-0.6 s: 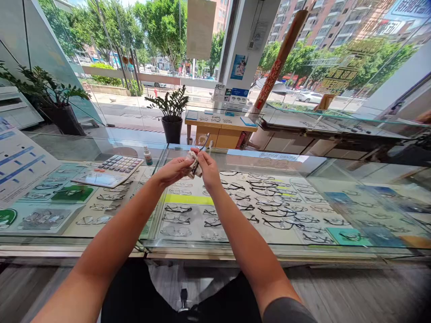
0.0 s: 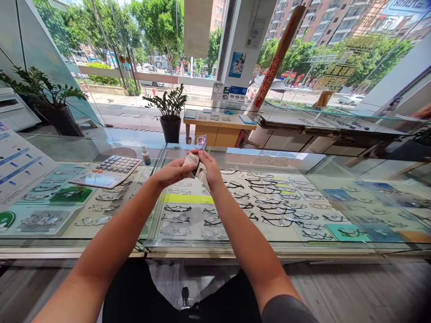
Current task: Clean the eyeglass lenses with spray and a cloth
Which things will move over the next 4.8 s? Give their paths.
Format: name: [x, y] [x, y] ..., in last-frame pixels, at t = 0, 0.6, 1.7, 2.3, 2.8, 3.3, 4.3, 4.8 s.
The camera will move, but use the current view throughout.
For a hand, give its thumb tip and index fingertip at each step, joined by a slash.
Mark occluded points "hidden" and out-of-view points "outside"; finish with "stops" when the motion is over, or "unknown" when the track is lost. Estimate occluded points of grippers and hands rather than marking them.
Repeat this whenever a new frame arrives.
dark-framed eyeglasses: [200, 157] [199, 157] [199, 157] [198, 157] [198, 159] [191, 163] stops
beige cleaning cloth: [197, 168] [196, 168] [195, 166] [194, 165] [187, 157] [187, 156] stops
left hand: [196, 165]/[199, 168] [200, 163]/[196, 168] [201, 170]/[199, 168] [196, 157]/[198, 166] [183, 146]/[191, 153] [185, 147]/[188, 155] [187, 153]/[189, 153] [187, 159]/[189, 158]
right hand: [196, 151]/[192, 153] [195, 150]/[187, 155] [196, 153]/[194, 158] [197, 153]/[196, 156] [195, 155]/[194, 158] [187, 161]/[186, 165] stops

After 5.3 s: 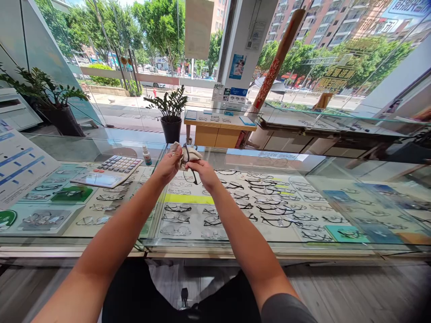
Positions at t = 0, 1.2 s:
left hand: [183, 147]/[187, 155] [191, 157]/[191, 157]

